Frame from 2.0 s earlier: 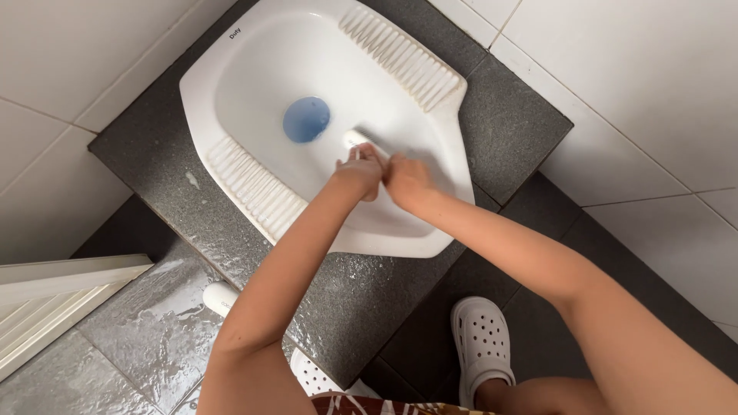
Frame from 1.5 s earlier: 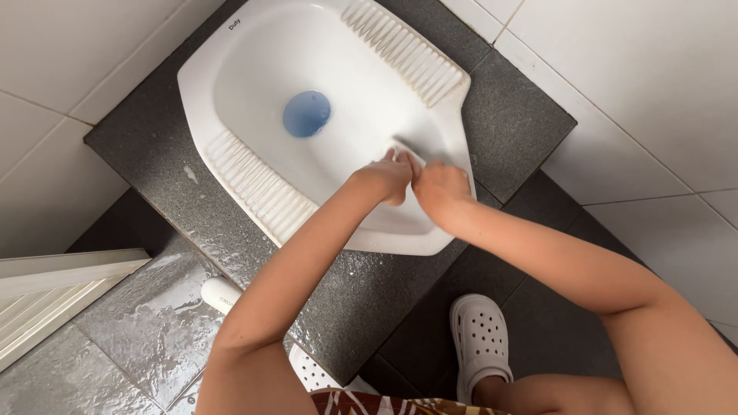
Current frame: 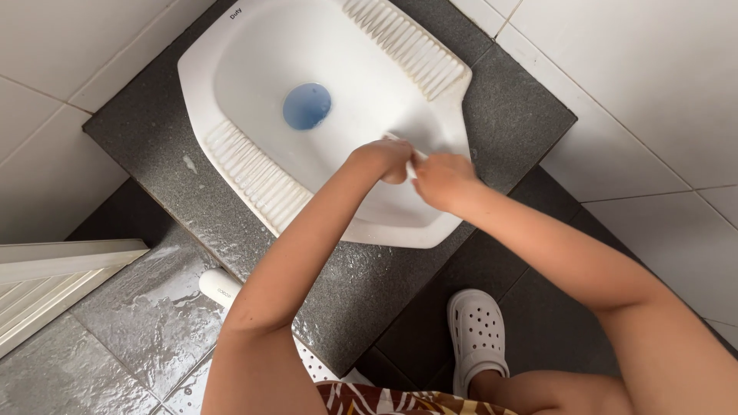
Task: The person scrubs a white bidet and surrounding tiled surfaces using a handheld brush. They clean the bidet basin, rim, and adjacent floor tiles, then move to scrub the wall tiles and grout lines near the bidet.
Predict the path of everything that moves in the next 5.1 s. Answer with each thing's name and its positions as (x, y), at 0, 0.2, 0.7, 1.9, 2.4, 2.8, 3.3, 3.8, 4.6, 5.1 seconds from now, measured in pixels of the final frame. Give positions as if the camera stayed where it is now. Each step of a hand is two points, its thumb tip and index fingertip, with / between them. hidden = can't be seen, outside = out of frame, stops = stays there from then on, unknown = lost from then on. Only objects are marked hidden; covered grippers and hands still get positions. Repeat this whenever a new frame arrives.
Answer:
white long-handled scrub brush: (414, 159) (371, 175) (400, 201) (377, 205) (440, 152) (395, 187) (333, 198) (202, 146) (171, 121) (167, 78)
left hand: (393, 174)/(406, 166) (362, 172)/(367, 164) (393, 192)/(392, 184) (362, 197)/(364, 191) (426, 176)/(426, 145) (395, 200)/(385, 177) (350, 197)/(350, 182) (207, 136)/(210, 131) (178, 89)/(182, 102) (143, 67)/(156, 58)
right hand: (412, 180)/(425, 176) (367, 189)/(379, 181) (403, 213)/(405, 198) (380, 220)/(377, 200) (446, 168)/(456, 172) (389, 198)/(405, 197) (340, 220)/(357, 222) (234, 170)/(247, 175) (192, 151)/(201, 152) (201, 102)/(215, 101)

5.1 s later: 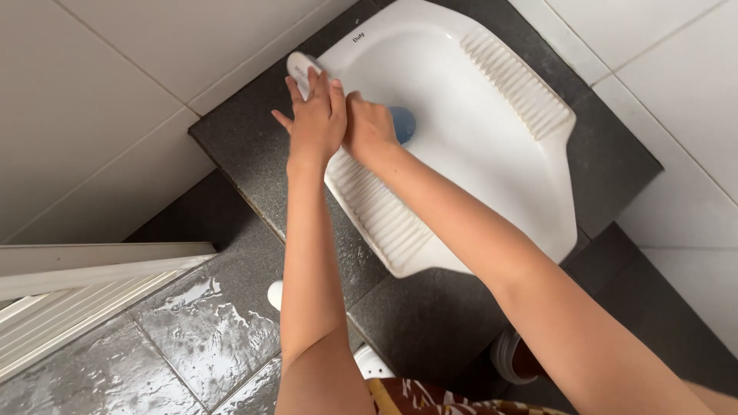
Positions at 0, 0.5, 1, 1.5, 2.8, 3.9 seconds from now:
white long-handled scrub brush: (325, 90) (408, 32) (331, 62) (272, 113) (265, 158) (292, 218)
left hand: (334, 81)/(324, 71) (432, 25)/(416, 12) (342, 55)/(335, 40) (260, 108)/(265, 98) (253, 146)/(257, 153) (261, 238)/(283, 224)
right hand: (342, 115)/(350, 115) (414, 56)/(414, 44) (347, 93)/(346, 82) (272, 127)/(286, 126) (282, 188)/(278, 174) (314, 225)/(287, 222)

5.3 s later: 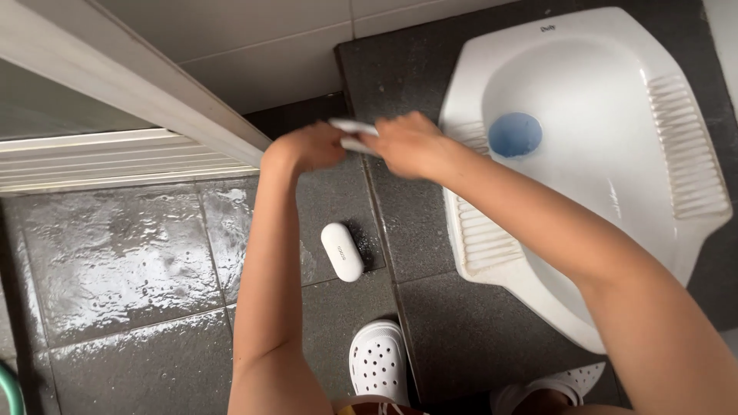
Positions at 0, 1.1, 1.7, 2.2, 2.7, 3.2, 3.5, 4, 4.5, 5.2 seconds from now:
white long-handled scrub brush: (367, 134) (358, 108) (374, 143) (367, 152) (379, 184) (394, 222) (380, 163) (407, 217) (394, 186) (413, 185)
left hand: (334, 151)/(344, 159) (343, 141)/(341, 107) (347, 161)/(368, 150) (355, 185)/(350, 160) (363, 218)/(376, 208) (365, 230)/(385, 232) (357, 188)/(369, 180) (389, 230)/(395, 232) (365, 206)/(381, 198) (377, 195)/(398, 191)
right hand: (388, 149)/(365, 140) (370, 118)/(348, 107) (388, 161)/(364, 147) (382, 170)/(380, 163) (400, 204)/(396, 203) (413, 236)/(395, 231) (392, 184)/(400, 176) (417, 232)/(410, 230) (408, 220)/(413, 212) (420, 212)/(404, 190)

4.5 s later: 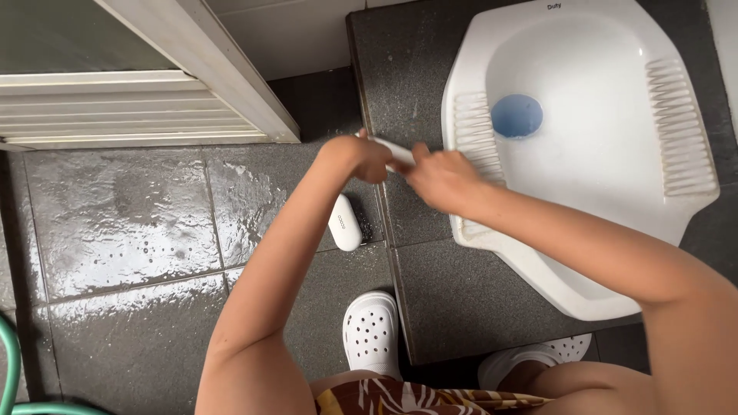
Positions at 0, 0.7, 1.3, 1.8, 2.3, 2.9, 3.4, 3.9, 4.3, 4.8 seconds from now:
white long-handled scrub brush: (398, 152) (417, 154) (441, 122) (442, 95) (433, 103) (436, 74) (458, 20) (438, 69) (426, 36) (407, 43)
left hand: (369, 170)/(385, 166) (381, 162)/(402, 161) (410, 129)/(429, 113) (438, 77)/(439, 70) (435, 99)/(439, 80) (457, 64)/(452, 47) (461, 23)/(458, 17) (464, 78)/(441, 88) (441, 47)/(424, 47) (429, 42)/(410, 44)
right hand: (411, 184)/(415, 177) (422, 179)/(407, 158) (444, 155)/(454, 146) (429, 131)/(428, 135) (401, 172)/(431, 128) (401, 134)/(408, 85) (406, 80)/(420, 36) (420, 122)/(417, 120) (403, 101)/(405, 103) (408, 118)/(408, 115)

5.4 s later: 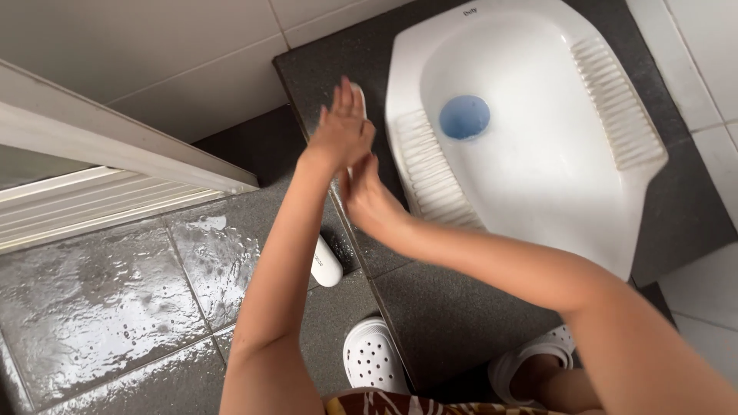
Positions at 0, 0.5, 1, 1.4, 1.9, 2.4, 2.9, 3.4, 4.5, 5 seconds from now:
white long-handled scrub brush: (355, 134) (388, 176) (385, 134) (388, 147) (410, 225) (442, 284) (435, 271) (474, 321) (429, 322) (459, 325)
left hand: (369, 123)/(357, 94) (384, 191)/(380, 128) (388, 135)/(384, 88) (380, 143)/(369, 99) (406, 229)/(386, 178) (438, 291)/(413, 241) (438, 274)/(412, 225) (425, 333)/(431, 287) (402, 353)/(405, 307) (431, 363)/(435, 313)
right hand: (348, 190)/(340, 167) (391, 233)/(379, 206) (394, 186)/(379, 161) (397, 200)/(386, 178) (433, 285)/(416, 264) (468, 342)/(451, 322) (446, 345)/(437, 310) (516, 363)/(489, 349) (458, 345)/(435, 329) (491, 351)/(460, 332)

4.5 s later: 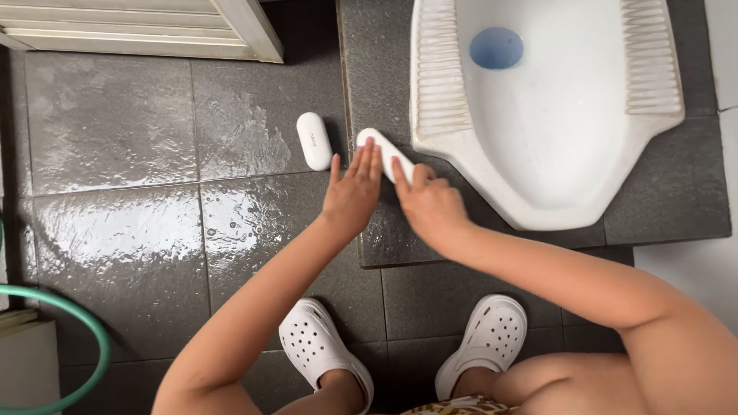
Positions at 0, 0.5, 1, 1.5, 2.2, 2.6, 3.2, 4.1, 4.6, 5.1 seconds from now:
white long-handled scrub brush: (395, 163) (422, 170) (407, 165) (405, 147) (414, 157) (406, 189) (366, 134) (365, 161) (364, 77) (369, 157)
left hand: (362, 192)/(378, 148) (384, 205)/(404, 157) (372, 200)/(390, 153) (370, 185)/(389, 142) (381, 189)/(399, 150) (383, 213)/(389, 182) (334, 163)/(344, 126) (341, 195)/(348, 157) (337, 118)/(346, 68) (333, 180)/(351, 161)
right hand: (414, 189)/(397, 161) (443, 200)/(419, 171) (425, 195)/(403, 166) (420, 179)/(401, 152) (435, 190)/(411, 158) (430, 224)/(403, 193) (384, 152)/(361, 130) (386, 186)/(361, 161) (377, 97)/(359, 79) (376, 181)/(370, 163)

